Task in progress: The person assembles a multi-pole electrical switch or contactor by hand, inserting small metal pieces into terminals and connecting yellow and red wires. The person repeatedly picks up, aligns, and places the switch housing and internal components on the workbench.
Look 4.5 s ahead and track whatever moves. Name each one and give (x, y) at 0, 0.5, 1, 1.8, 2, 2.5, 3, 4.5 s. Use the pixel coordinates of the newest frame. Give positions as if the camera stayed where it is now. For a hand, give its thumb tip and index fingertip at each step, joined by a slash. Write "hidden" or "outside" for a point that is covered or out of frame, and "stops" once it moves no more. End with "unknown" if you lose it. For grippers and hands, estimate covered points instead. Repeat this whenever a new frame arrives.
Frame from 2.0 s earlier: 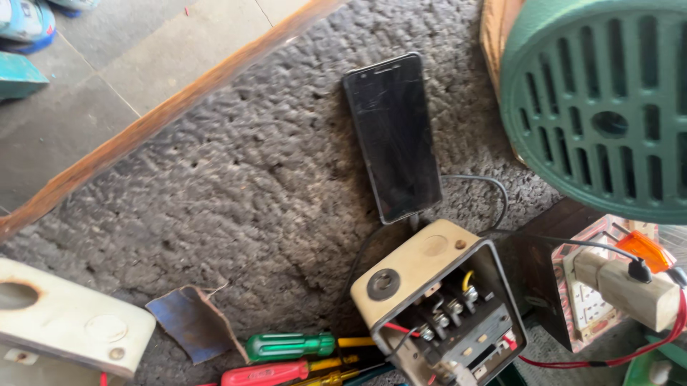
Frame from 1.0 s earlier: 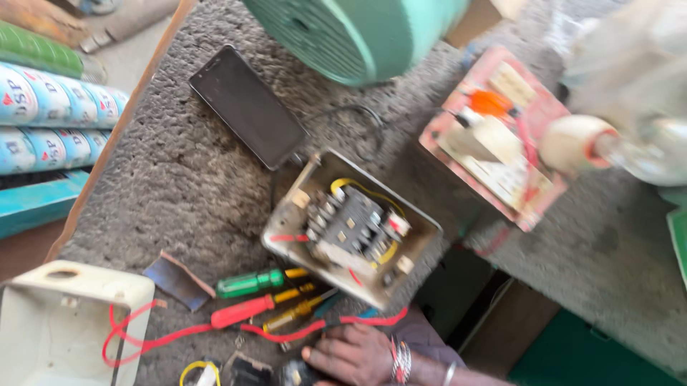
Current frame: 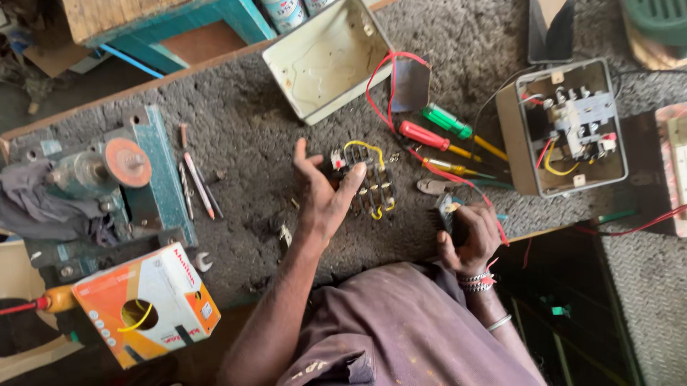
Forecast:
black contactor body with yellow wires: (367, 180) (370, 183) (366, 180) (355, 223) (347, 223) (330, 205) stops
black ribbed contactor cover: (451, 212) (468, 221) (424, 182) (456, 215) (451, 209) (431, 202) (423, 197) (333, 189)
left hand: (366, 164)/(299, 136) (342, 178)/(301, 159) (386, 224)/(309, 163) (321, 233)/(380, 199) (316, 228)/(368, 207) (325, 185)/(388, 194) (309, 239)/(300, 157) (313, 203)/(308, 185)
right hand: (433, 220)/(454, 197) (458, 229)/(480, 199) (416, 186)/(407, 161) (465, 228)/(436, 214) (457, 220)/(429, 209) (431, 200)/(423, 187) (421, 199)/(420, 187) (351, 201)/(331, 171)

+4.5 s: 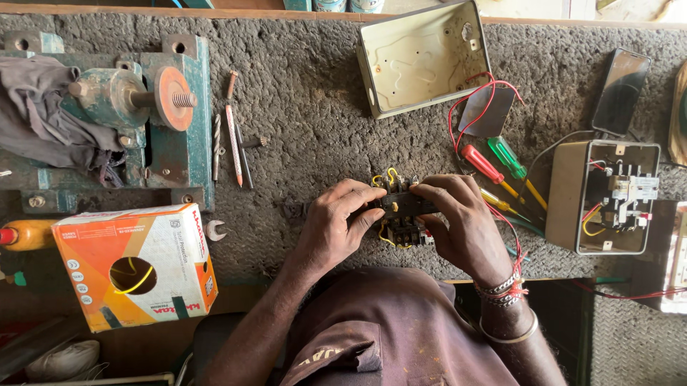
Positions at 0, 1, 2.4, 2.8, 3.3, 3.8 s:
black contactor body with yellow wires: (401, 222) (398, 221) (399, 221) (400, 208) stops
black ribbed contactor cover: (408, 204) (403, 205) (405, 205) (454, 195) (459, 199) (459, 198)
left hand: (383, 211)/(381, 191) (384, 225)/(379, 193) (384, 224)/(379, 192) (384, 229)/(370, 191) (390, 227)/(367, 180) (392, 226)/(368, 179)
right hand: (422, 220)/(414, 185) (415, 218)/(409, 188) (415, 220)/(421, 187) (446, 208)/(463, 181) (452, 206)/(470, 180) (452, 206)/(471, 179)

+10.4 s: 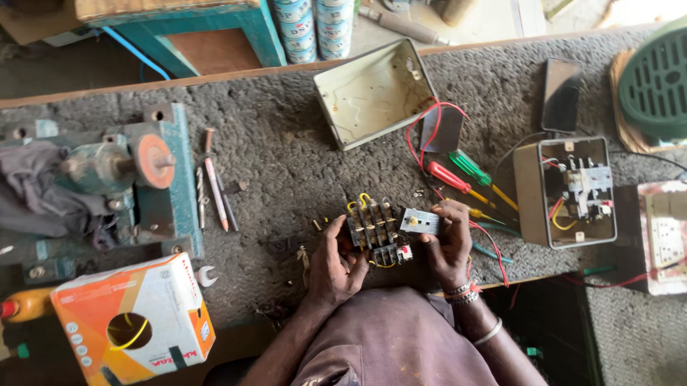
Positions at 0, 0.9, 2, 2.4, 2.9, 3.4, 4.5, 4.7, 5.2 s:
black contactor body with yellow wires: (376, 231) (376, 236) (380, 238) (379, 238) (383, 234) (385, 220) (375, 224) stops
black ribbed contactor cover: (422, 222) (384, 224) (383, 228) (382, 233) (385, 234) (379, 225) (368, 233) (368, 236) (379, 237)
left hand: (371, 251)/(344, 211) (369, 250)/(341, 212) (373, 254)/(345, 214) (372, 259)/(343, 216) (383, 255)/(374, 217) (373, 235)/(368, 206) (367, 251)/(358, 218) (368, 255)/(359, 221) (378, 257)/(367, 223)
right hand: (418, 230)/(434, 203) (395, 235)/(391, 206) (400, 237)/(390, 211) (400, 246)/(398, 205) (455, 241)/(476, 224) (459, 252)/(468, 245) (449, 265)/(452, 261) stops

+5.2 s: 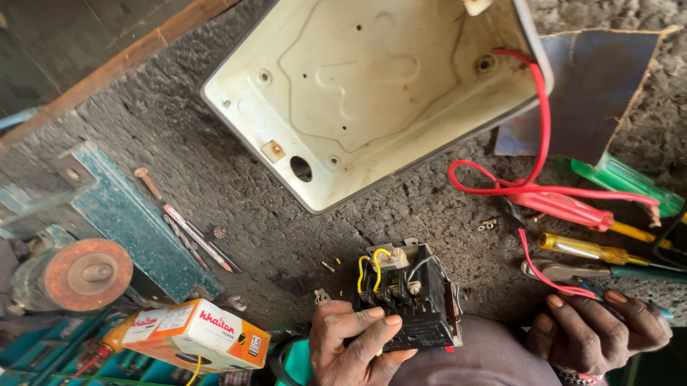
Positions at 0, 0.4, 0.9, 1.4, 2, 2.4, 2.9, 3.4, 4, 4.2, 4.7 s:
black contactor body with yellow wires: (412, 293) (411, 292) (410, 291) (409, 292) (403, 292) (388, 291) (378, 300) (375, 297) (377, 297) (375, 297) (368, 299)
left hand: (413, 355)/(392, 319) (417, 353)/(396, 320) (415, 356)/(399, 320) (413, 351)/(396, 318) (416, 352)/(399, 324) (406, 350)/(385, 321) (391, 367)/(356, 331) (388, 358)/(355, 331) (384, 353)/(355, 325) (383, 354)/(350, 324) (379, 364)/(354, 340)
right hand: (539, 312)/(554, 302) (544, 309)/(558, 299) (545, 309)/(558, 301) (543, 312)/(556, 301) (551, 338)/(588, 331) (464, 348)/(464, 333) (448, 343)/(443, 329) (455, 337)/(456, 328) (451, 334)/(454, 327) (459, 330)/(457, 328) (457, 329)/(452, 328)

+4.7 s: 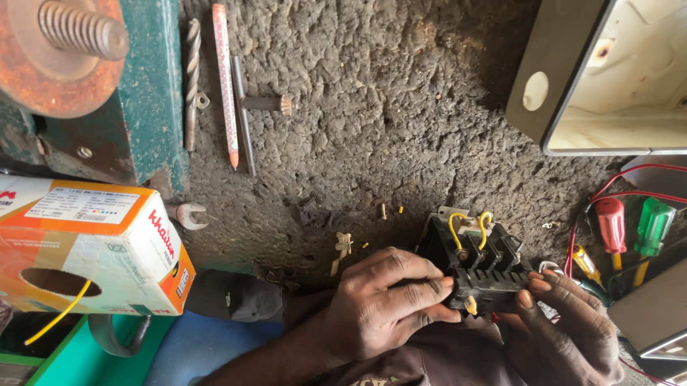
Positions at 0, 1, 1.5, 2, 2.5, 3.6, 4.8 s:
black contactor body with yellow wires: (472, 250) (469, 254) (470, 253) (470, 255) (471, 256) (491, 316) (480, 305)
black ribbed contactor cover: (491, 291) (490, 292) (496, 289) (491, 291) (493, 287) (532, 280) (517, 281)
left hand: (455, 316)/(449, 288) (459, 318)/(446, 292) (459, 327)/(445, 247) (456, 323)/(452, 256) (459, 318)/(452, 259) (486, 309)/(489, 244) (470, 297)/(476, 228)
right hand: (495, 297)/(522, 294) (503, 293)/(529, 294) (504, 306)/(530, 295) (503, 299)/(525, 298) (492, 293)/(529, 289) (546, 298)/(562, 274) (532, 299)/(545, 279)

